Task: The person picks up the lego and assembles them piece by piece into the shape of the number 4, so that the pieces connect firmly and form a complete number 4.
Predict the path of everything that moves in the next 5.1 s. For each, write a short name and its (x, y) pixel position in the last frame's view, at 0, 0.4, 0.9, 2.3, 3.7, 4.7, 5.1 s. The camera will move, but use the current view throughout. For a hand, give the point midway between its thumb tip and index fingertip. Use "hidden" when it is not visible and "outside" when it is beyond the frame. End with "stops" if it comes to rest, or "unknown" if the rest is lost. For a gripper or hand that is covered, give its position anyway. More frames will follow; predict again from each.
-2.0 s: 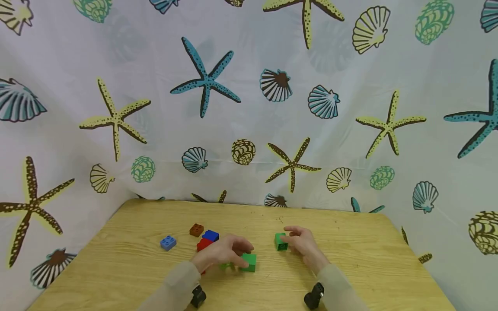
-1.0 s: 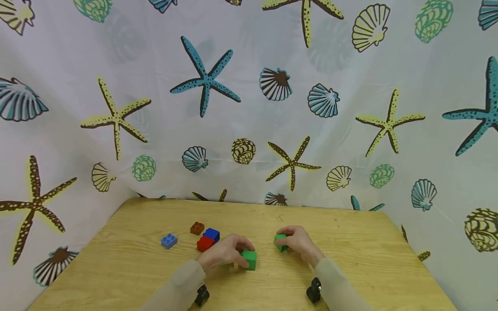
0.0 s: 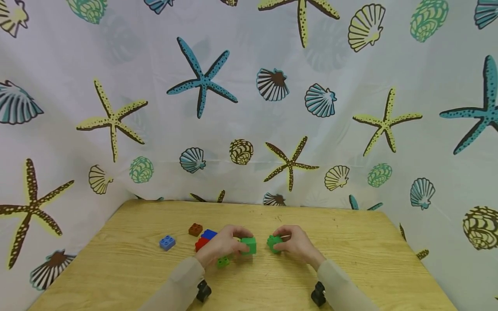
green square brick: (248, 246) (250, 239) (253, 235) (267, 239) (269, 243) stops
green square brick: (275, 244) (272, 244) (269, 248) (268, 254) stops
left hand: (239, 233) (240, 227) (243, 224) (255, 227) (257, 235) stops

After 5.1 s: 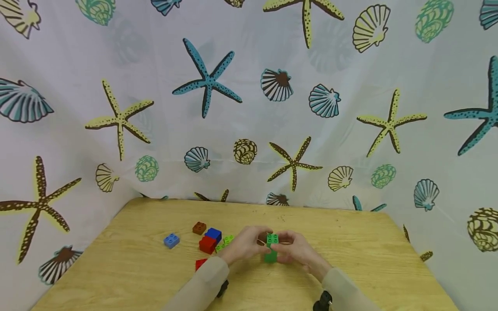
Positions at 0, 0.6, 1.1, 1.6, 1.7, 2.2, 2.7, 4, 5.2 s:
short lime green plate: hidden hidden (243, 244) (241, 245) (242, 245) (242, 248) (243, 249) (261, 234) (270, 238)
left hand: (258, 234) (256, 231) (241, 233) (233, 235) (233, 235) (234, 238) (234, 239) (252, 225) (260, 229)

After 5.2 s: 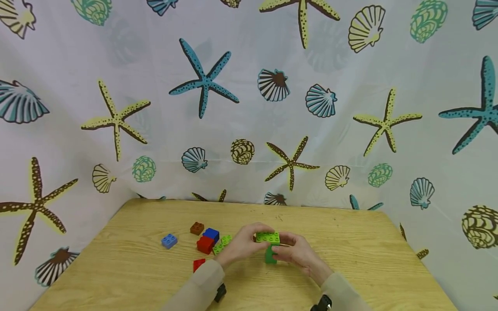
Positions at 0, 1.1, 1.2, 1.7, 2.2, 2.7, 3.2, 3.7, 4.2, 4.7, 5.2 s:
left hand: (258, 229) (260, 230) (260, 229) (260, 230) (260, 228) (252, 225) (245, 225) (233, 229) (218, 232) (216, 239) (214, 245)

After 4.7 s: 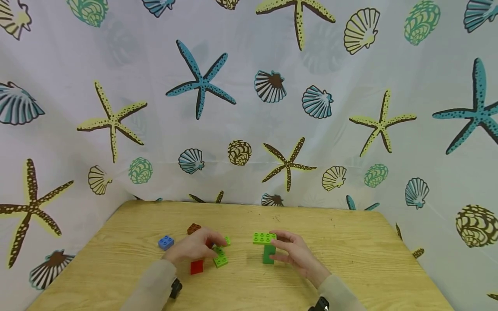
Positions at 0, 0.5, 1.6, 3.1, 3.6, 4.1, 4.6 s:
long lime green plate: (219, 257) (219, 256) (227, 248) (252, 235) (255, 234) (257, 235) (259, 235)
left hand: (213, 240) (212, 246) (224, 238) (247, 225) (249, 225) stops

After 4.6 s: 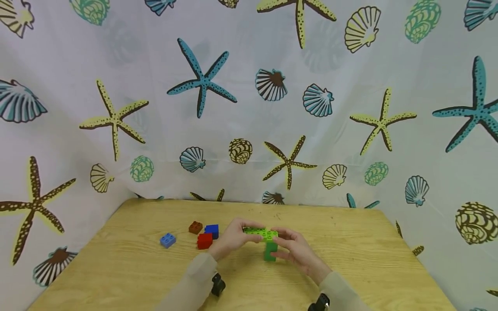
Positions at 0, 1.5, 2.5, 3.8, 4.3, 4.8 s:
left hand: (251, 224) (246, 216) (232, 216) (204, 245) (197, 249) (192, 254)

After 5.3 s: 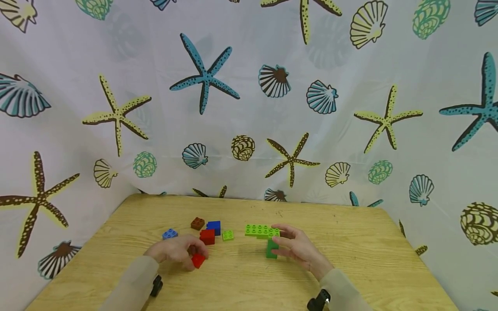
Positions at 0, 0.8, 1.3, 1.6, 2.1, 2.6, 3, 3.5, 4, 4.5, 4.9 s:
red square brick: (198, 260) (200, 252) (212, 238) (219, 235) (223, 233) (229, 232) (238, 234) (245, 234) (251, 238) stops
left hand: (193, 252) (196, 243) (209, 229) (215, 227) (219, 224) (224, 223) (232, 223) (240, 223) stops

